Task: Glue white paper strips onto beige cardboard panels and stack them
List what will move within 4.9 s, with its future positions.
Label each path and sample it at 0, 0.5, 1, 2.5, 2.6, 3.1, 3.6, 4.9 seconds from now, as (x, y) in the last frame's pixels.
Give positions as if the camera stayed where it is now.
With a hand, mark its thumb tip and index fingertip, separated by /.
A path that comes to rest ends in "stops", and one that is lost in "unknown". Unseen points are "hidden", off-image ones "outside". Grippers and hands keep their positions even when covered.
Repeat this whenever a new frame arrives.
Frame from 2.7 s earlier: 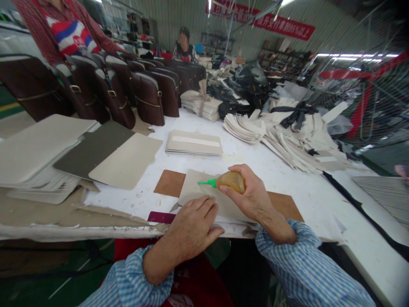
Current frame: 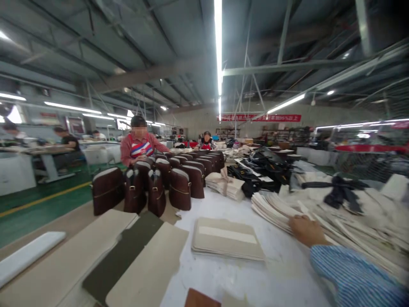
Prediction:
white paper strip: hidden hidden (279, 204) outside outside outside outside outside
right hand: (296, 223)/(292, 227) (296, 224)/(290, 229) (312, 224)/(308, 225) outside outside outside outside outside

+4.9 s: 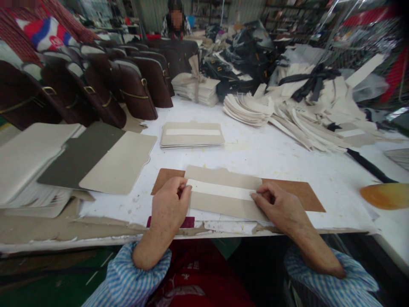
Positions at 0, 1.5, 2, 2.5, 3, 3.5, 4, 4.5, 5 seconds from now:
beige cardboard panel: (223, 193) (223, 193) (223, 193) (223, 193) (224, 192) (225, 152) (188, 132) (184, 136) (184, 136)
white paper strip: (222, 190) (223, 190) (222, 190) (222, 189) (223, 190) (218, 147) (187, 131) (184, 136) (184, 136)
left hand: (186, 186)/(187, 186) (194, 194)/(198, 182) (208, 207)/(196, 189) (203, 203)/(193, 189) (199, 203)/(192, 189) (199, 205)/(183, 183) (199, 209)/(189, 184) (204, 210)/(192, 185) (207, 211)/(198, 196)
right hand: (254, 194)/(259, 197) (254, 194)/(254, 198) (260, 207)/(246, 194) (268, 200)/(261, 187) (258, 191)/(260, 181) (262, 147)/(265, 136) (210, 129)/(213, 127) (213, 132)/(218, 124) (144, 172)/(138, 164)

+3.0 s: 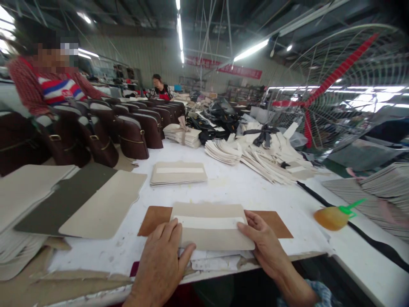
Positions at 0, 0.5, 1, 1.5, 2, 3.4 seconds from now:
beige cardboard panel: (210, 226) (208, 190) (179, 172) (176, 175) stops
white paper strip: (210, 223) (203, 188) (178, 172) (176, 175) stops
left hand: (188, 242)/(182, 226) (188, 243)/(173, 219) (188, 249)/(179, 221) (193, 249)/(182, 222) (196, 250)/(187, 233) (192, 249)/(190, 231)
right hand: (238, 222)/(241, 213) (233, 185)/(237, 176) (197, 169)/(199, 167) (199, 170)/(203, 164) (134, 211)/(128, 203) (106, 239)/(115, 222)

